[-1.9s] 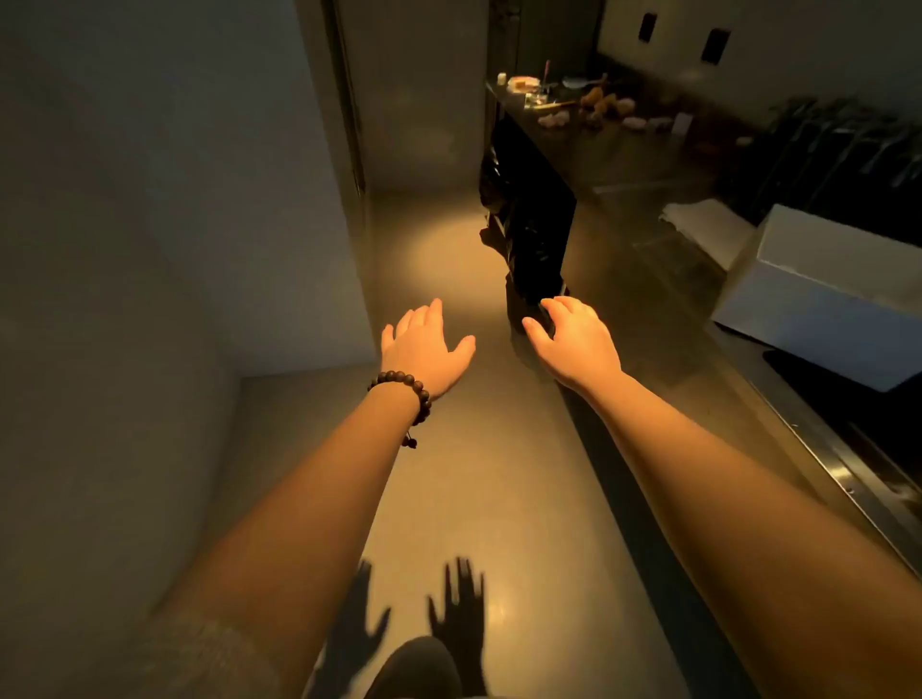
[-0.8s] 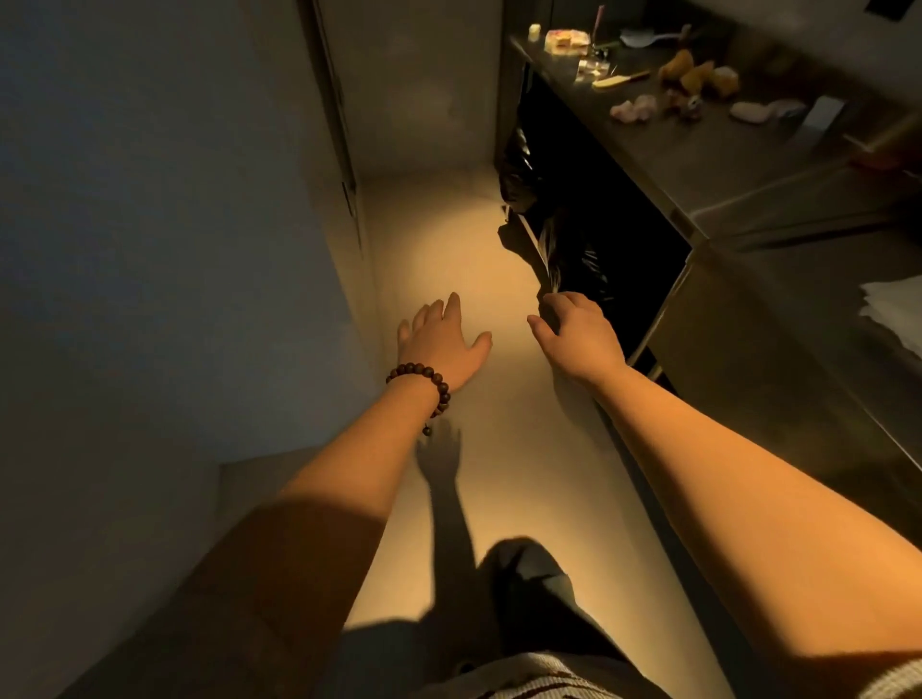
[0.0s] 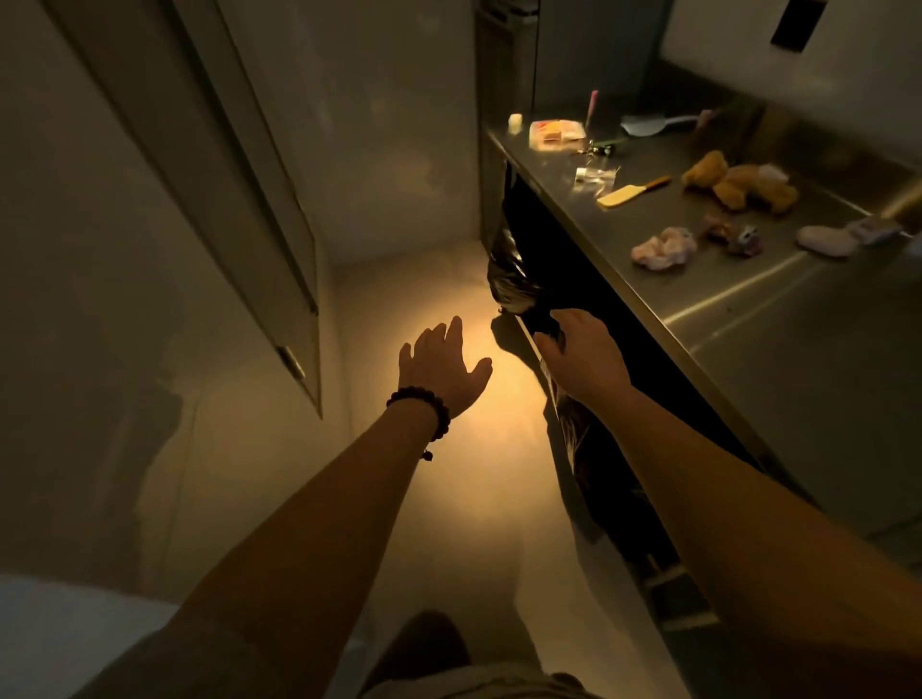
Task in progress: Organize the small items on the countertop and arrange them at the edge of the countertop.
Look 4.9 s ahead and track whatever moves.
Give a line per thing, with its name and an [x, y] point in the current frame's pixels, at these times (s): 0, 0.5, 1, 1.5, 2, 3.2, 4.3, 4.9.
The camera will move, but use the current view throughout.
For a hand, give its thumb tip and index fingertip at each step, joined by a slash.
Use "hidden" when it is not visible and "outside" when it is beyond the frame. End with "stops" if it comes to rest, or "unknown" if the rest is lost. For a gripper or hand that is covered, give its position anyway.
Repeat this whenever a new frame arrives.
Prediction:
pink-capped lip gloss: [592, 105] [592, 105] [592, 105] [592, 105] [592, 105] [594, 101] [669, 88] [668, 89]
brown lipstick tube: [705, 120] [705, 120] [705, 120] [705, 120] [705, 120] [705, 120] [687, 98] [685, 103]
left hand: [484, 355]/[453, 316] [490, 230]/[475, 208] [526, 149]/[521, 128] [584, 123]/[587, 104] [628, 102]/[639, 84] [595, 105]/[598, 100] [668, 94]/[670, 90] [648, 106]/[660, 89]
right hand: [538, 331]/[554, 309] [535, 218]/[549, 209] [571, 147]/[582, 146] [618, 127]/[634, 126] [656, 113]/[675, 113] [639, 106]/[655, 104] [683, 95]/[690, 95] [682, 118]/[692, 111]

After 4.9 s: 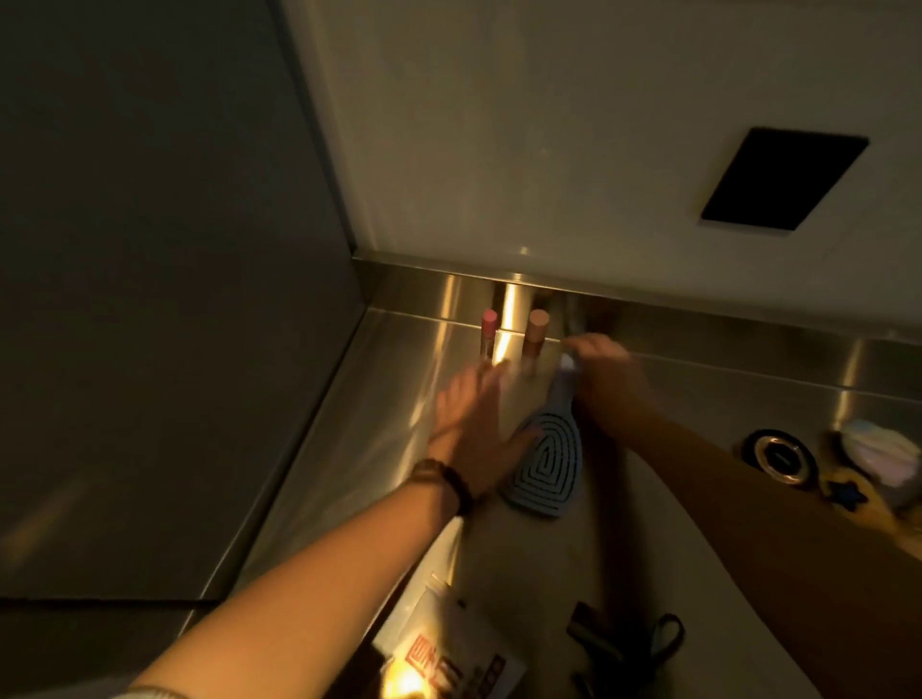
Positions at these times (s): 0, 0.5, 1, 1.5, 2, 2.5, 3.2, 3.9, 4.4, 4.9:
light blue hairbrush: [549, 450] [598, 443] [631, 400] [630, 373] [618, 372] stops
yellow and white snack packet: [439, 656] [439, 656] [439, 656] [439, 656] [439, 656] [451, 665] [492, 422] [512, 415] [504, 424] [504, 424]
keys with green strap: [622, 649] [622, 649] [622, 649] [622, 649] [622, 649] [592, 672] [583, 424] [567, 432] [577, 432] [577, 432]
left hand: [537, 426]/[502, 359] [600, 511]/[596, 428] [617, 475]/[605, 391] [602, 418]/[599, 348] [502, 605]/[472, 506] outside/[445, 617] [525, 443]/[484, 390] [537, 437]/[488, 385] outside/[223, 661] outside
right hand: [573, 374]/[564, 343] [619, 411]/[620, 371] [645, 442]/[664, 387] [636, 420]/[657, 368] [589, 650]/[591, 540] outside/[563, 644] [585, 427]/[570, 409] [563, 451]/[567, 393] [427, 652]/[409, 577] outside/[417, 639]

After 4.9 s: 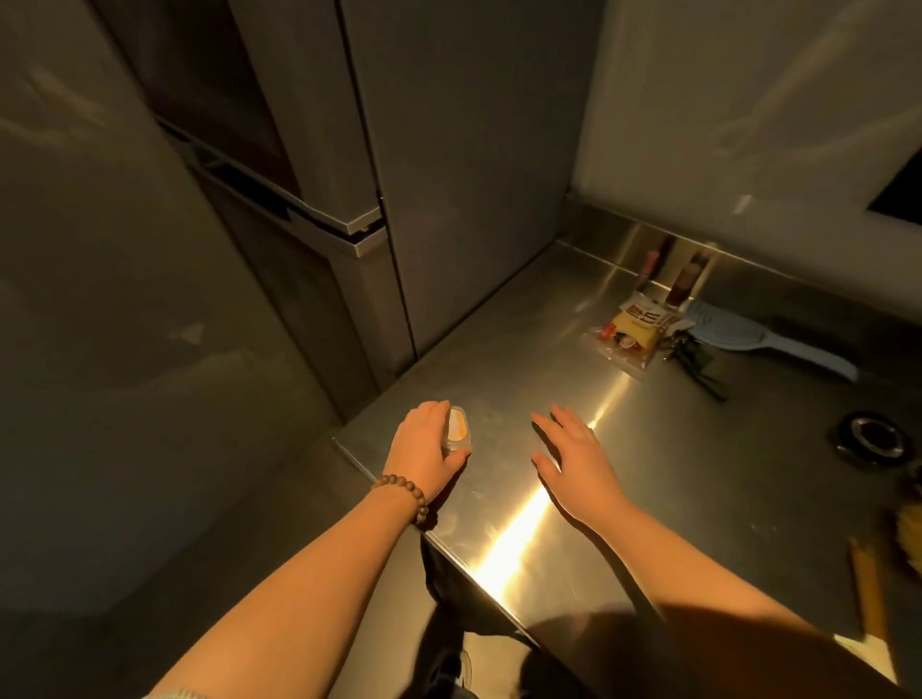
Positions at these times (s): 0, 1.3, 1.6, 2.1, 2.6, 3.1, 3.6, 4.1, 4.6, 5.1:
small clear case with orange label: [457, 428] [695, 467] [665, 448] [667, 376] [746, 355] [751, 366] stops
clear bottle with white cap: [786, 586] [786, 586] [786, 586] [797, 390] [804, 337] [796, 341] stops
yellow comb with wooden handle: [874, 654] [874, 654] [874, 654] [874, 654] [874, 654] [874, 654] [874, 654] [697, 488] [642, 411] [657, 359]
left hand: [472, 444]/[451, 402] [707, 490]/[702, 433] [679, 466]/[671, 414] [675, 398]/[670, 347] [752, 375]/[752, 339] [762, 389]/[766, 327] [826, 572]/[880, 504] [687, 511]/[722, 472] [618, 433]/[629, 388] [632, 389]/[632, 351]
right hand: [534, 447]/[534, 409] [733, 517]/[773, 510] [707, 574]/[725, 514] [741, 412]/[762, 398] [775, 358]/[785, 348] [791, 366]/[841, 341] [854, 636]/outside [686, 520]/[697, 477] [636, 444]/[637, 406] [640, 387]/[660, 360]

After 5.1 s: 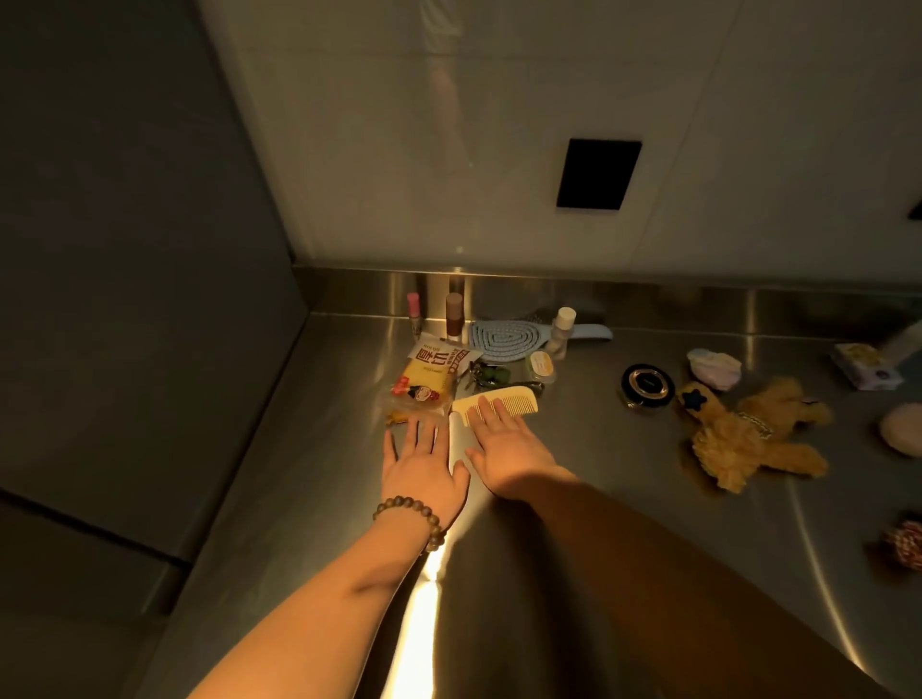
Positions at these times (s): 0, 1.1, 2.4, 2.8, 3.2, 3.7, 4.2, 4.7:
yellow comb with wooden handle: [468, 406] [497, 400] stops
tan teddy bear: [752, 432] [724, 435] [448, 396] [372, 334] [367, 340] [376, 361] stops
round black compact with gold ring: [647, 385] [647, 385] [542, 379] [466, 365] [414, 362] [421, 356] stops
left hand: [462, 452]/[442, 408] [734, 457]/[688, 380] [465, 420]/[457, 377] [381, 345]/[378, 310] [374, 345]/[370, 320] [449, 360]/[426, 323] [721, 511]/[691, 443] outside/[906, 536]
right hand: [467, 442]/[471, 402] [716, 437]/[698, 407] [525, 397]/[526, 353] [447, 380]/[452, 333] [397, 382]/[401, 335] [462, 376]/[459, 324] [739, 527]/[753, 460] outside

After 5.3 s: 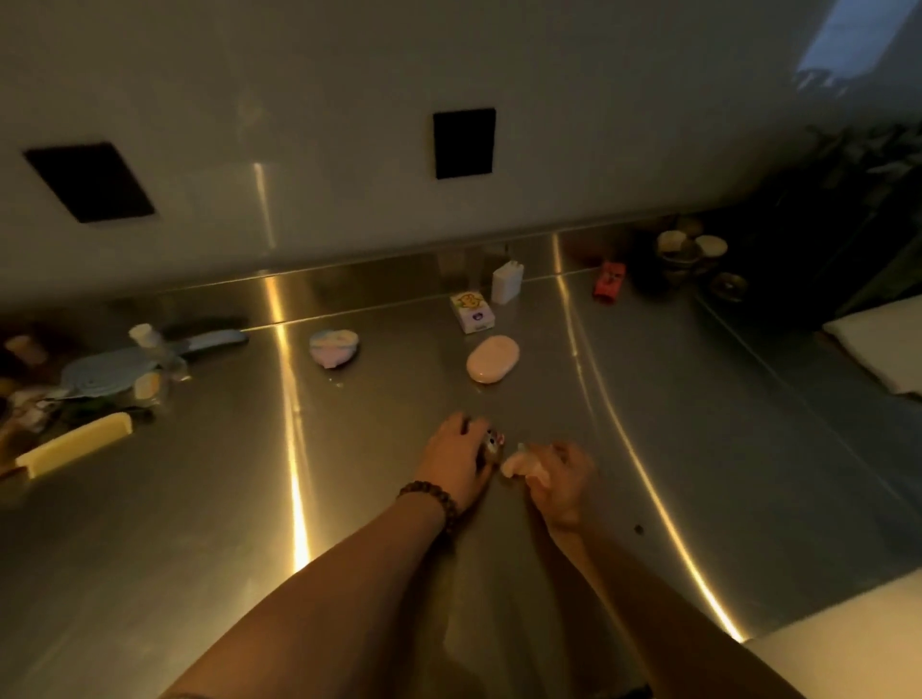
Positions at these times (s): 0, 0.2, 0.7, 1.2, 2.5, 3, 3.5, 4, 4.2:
small plush keychain in red checked outfit: [488, 444] [417, 424] [102, 451] [2, 378] [7, 418] stops
pale pink scrunchie: [526, 464] [459, 436] [167, 433] [12, 344] [63, 369] stops
small pastel pouch: [334, 347] [334, 347] [334, 347] [334, 347] [347, 340] [334, 352] [56, 470] outside outside
pink oval case: [493, 359] [493, 359] [493, 359] hidden [487, 366] [477, 361] [177, 437] outside outside
left hand: [493, 456]/[487, 425] [421, 440]/[415, 402] [110, 463]/[83, 429] [18, 388]/outside [357, 340]/[345, 317] [343, 352]/[330, 330] [65, 469]/[36, 444] outside outside
right hand: [530, 481]/[529, 448] [466, 450]/[461, 413] [193, 440]/[177, 405] [31, 359]/[31, 314] [462, 365]/[473, 345] [451, 371]/[469, 344] [143, 460]/[149, 425] outside outside

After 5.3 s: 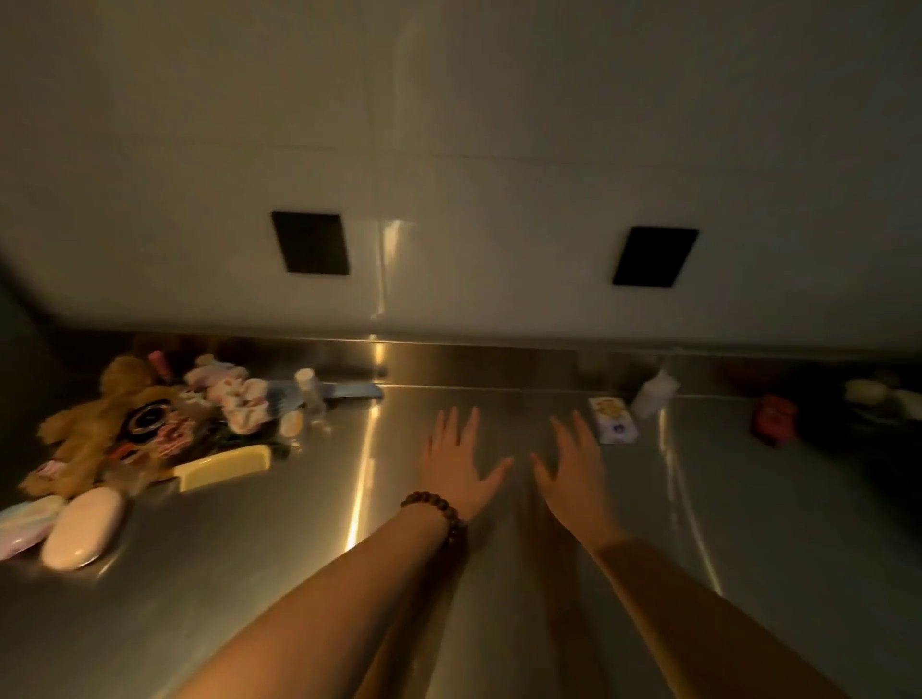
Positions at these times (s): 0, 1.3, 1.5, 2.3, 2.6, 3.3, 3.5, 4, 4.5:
purple and yellow tissue pack: [612, 419] [419, 444] [282, 503] [164, 505] [141, 521] [141, 521] hidden hidden hidden
small white box: [654, 395] [483, 416] [349, 457] [123, 493] [97, 502] [222, 536] hidden hidden hidden
small red packet: [774, 418] [774, 418] [774, 418] [774, 418] [774, 418] [774, 418] [774, 418] [777, 412] [717, 436]
left hand: [509, 452]/[471, 401] [450, 457]/[401, 418] [315, 510]/[257, 472] [166, 518]/[163, 464] [176, 518]/[127, 470] [630, 538]/[574, 479] [745, 524]/[687, 463] [748, 471]/[710, 418] [719, 468]/[679, 419]
right hand: [532, 454]/[553, 417] [461, 436]/[477, 398] [334, 485]/[350, 430] [156, 524]/[164, 463] [162, 526]/[192, 449] [664, 531]/[674, 485] [795, 534]/[797, 491] [763, 422]/[768, 407] [744, 452]/[733, 409]

